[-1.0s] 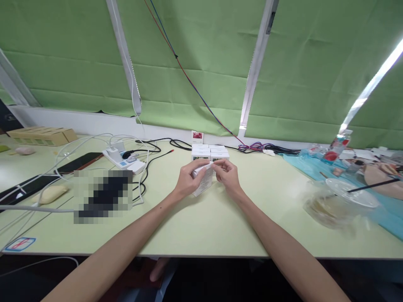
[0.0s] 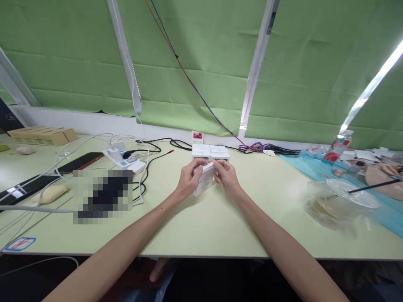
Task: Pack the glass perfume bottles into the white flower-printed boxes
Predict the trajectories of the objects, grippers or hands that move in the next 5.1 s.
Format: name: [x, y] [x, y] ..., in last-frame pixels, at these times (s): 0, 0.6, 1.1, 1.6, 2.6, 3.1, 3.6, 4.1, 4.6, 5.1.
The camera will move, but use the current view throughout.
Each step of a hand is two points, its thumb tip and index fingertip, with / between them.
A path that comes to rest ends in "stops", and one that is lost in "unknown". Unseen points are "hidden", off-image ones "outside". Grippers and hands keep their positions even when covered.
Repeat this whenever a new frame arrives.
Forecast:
white box with yellow flower print: [204, 179] [204, 178] [204, 178] [204, 178] [206, 170] [204, 166] [203, 168] stops
left hand: [203, 166]/[208, 165] [203, 168]/[208, 165] [201, 167]/[203, 163] [201, 168]/[206, 167] [211, 173]/[208, 163] [209, 177]/[207, 161] [205, 171]/[205, 161] [221, 196]/[219, 201] [242, 200]/[236, 201] [239, 198]/[232, 200]
right hand: [213, 161]/[216, 166] [212, 163]/[215, 165] [211, 163]/[214, 166] [211, 162]/[214, 167] [205, 170]/[206, 161] [208, 171]/[206, 160] [215, 166]/[214, 162] [225, 160]/[222, 159] [173, 206]/[166, 206] [105, 272]/[101, 254]

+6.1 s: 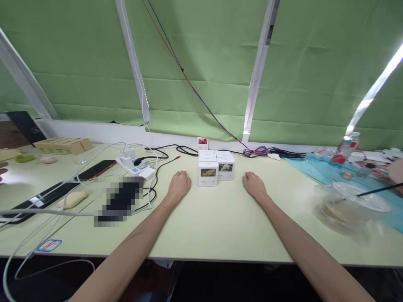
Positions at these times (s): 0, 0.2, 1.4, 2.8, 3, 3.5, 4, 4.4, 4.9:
white box with yellow flower print: [208, 174] [208, 174] [208, 174] [207, 174] [209, 175] [212, 182] [211, 192] [214, 191] [215, 190]
left hand: [187, 177]/[187, 175] [187, 178]/[187, 177] [165, 176]/[157, 169] [204, 171]/[200, 172] [208, 174]/[200, 177] [211, 174]/[206, 182] [209, 179]/[199, 185] [209, 179]/[205, 188] [200, 196]/[203, 195]
right hand: [245, 177]/[244, 177] [245, 177]/[243, 177] [245, 177]/[243, 179] [216, 181]/[217, 171] [209, 189]/[216, 170] [211, 197]/[213, 167] [216, 203]/[209, 180] [221, 207]/[216, 182] [223, 205]/[218, 182]

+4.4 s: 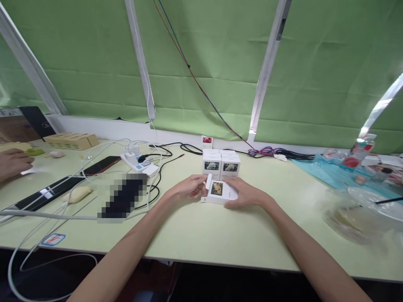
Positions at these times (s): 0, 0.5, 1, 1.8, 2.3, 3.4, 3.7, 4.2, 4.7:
white box with yellow flower print: [219, 191] [220, 190] [220, 190] [236, 181] [232, 187] [255, 173] [247, 175] [250, 177] [250, 177]
white folded cardboard insert: hidden hidden hidden [206, 191] [196, 181] [204, 190] [205, 187] [202, 185] [214, 180]
round glass perfume bottle with gold cap: hidden hidden hidden hidden hidden hidden hidden [205, 195] [216, 197]
left hand: [214, 179]/[210, 187] [204, 196]/[207, 194] [198, 195]/[204, 187] [212, 178]/[210, 165] [225, 201]/[230, 178] [204, 192]/[203, 176] [200, 191]/[201, 172] [197, 166]/[196, 172] [211, 194]/[208, 175]
right hand: [226, 207]/[220, 181] [227, 206]/[223, 182] [227, 206]/[223, 184] [248, 196]/[246, 172] [241, 184]/[241, 178] [266, 172]/[269, 173] [247, 186]/[247, 182] [211, 193]/[212, 180] [222, 181]/[222, 188]

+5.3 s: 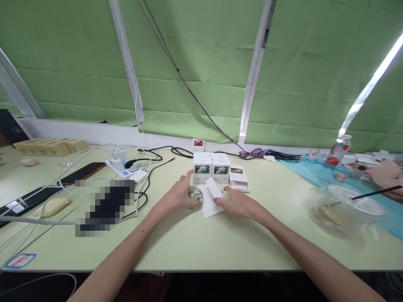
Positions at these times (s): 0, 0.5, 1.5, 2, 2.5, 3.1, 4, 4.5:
white box with green and white flower print: [202, 170] [202, 170] [205, 171] [205, 189] [210, 195] [213, 198] [216, 196] [216, 196]
white folded cardboard insert: [212, 198] [248, 166] [238, 169] stops
round glass perfume bottle with gold cap: [195, 196] [182, 182] [179, 179] stops
left hand: [201, 203]/[195, 171] [181, 185]/[186, 168] [203, 170]/[206, 167] [207, 176]/[202, 179] [209, 187]/[200, 194] [208, 196]/[197, 200] [206, 193]/[203, 203] [209, 192]/[196, 204]
right hand: [216, 198]/[222, 194] [256, 162]/[254, 175] [222, 195]/[221, 195] [217, 199]/[217, 185] [212, 214]/[213, 184] [219, 214]/[216, 185] [221, 210]/[220, 185] [220, 211]/[219, 185]

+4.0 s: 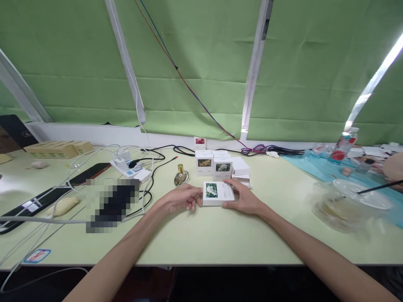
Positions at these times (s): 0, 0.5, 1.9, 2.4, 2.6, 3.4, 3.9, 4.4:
white box with green and white flower print: [218, 193] [217, 193] [215, 194] [215, 194] [214, 194] [213, 194] [212, 194] [229, 195]
left hand: [208, 190]/[205, 200] [210, 189]/[199, 201] [201, 193]/[200, 191] [201, 193]/[201, 190] [201, 193]/[201, 189] [200, 198]/[202, 190] [195, 201]/[201, 191] [192, 195]/[198, 194]
right hand: [223, 206]/[222, 181] [222, 207]/[221, 182] [230, 189]/[225, 186] [234, 192]/[228, 186] [237, 193]/[231, 185] [220, 206]/[220, 185] [220, 206]/[220, 184] [243, 207]/[237, 187]

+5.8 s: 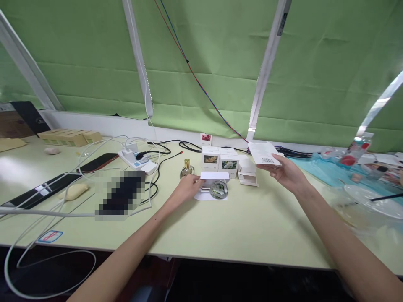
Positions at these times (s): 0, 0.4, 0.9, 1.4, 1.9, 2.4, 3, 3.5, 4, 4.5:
white box with green and white flower print: [263, 154] [265, 156] [234, 165] [224, 171] [257, 143] [246, 173] [254, 164] stops
white folded cardboard insert: [213, 177] [213, 176] [211, 174] [213, 177] [213, 177] [213, 177] [213, 177] [224, 182] [243, 161] [246, 169]
round glass perfume bottle with silver cap: [218, 190] [218, 190] [218, 190] [218, 190] [219, 192] [219, 192] [221, 192] [216, 192] [215, 189] [202, 172]
left hand: [204, 180]/[203, 188] [204, 179]/[203, 188] [214, 181]/[212, 169] [215, 186]/[214, 167] [223, 199]/[221, 182] [224, 203]/[225, 187] [225, 202]/[226, 189] [222, 200]/[222, 187] [219, 197]/[219, 185] [202, 183]/[206, 183]
right hand: [270, 156]/[264, 153] [270, 159]/[266, 156] [246, 165]/[240, 169] [228, 175]/[227, 176] [263, 155]/[261, 147] [245, 183]/[247, 181] [238, 175]/[233, 167] [240, 177]/[235, 179] [266, 153]/[260, 152] [255, 175]/[252, 174]

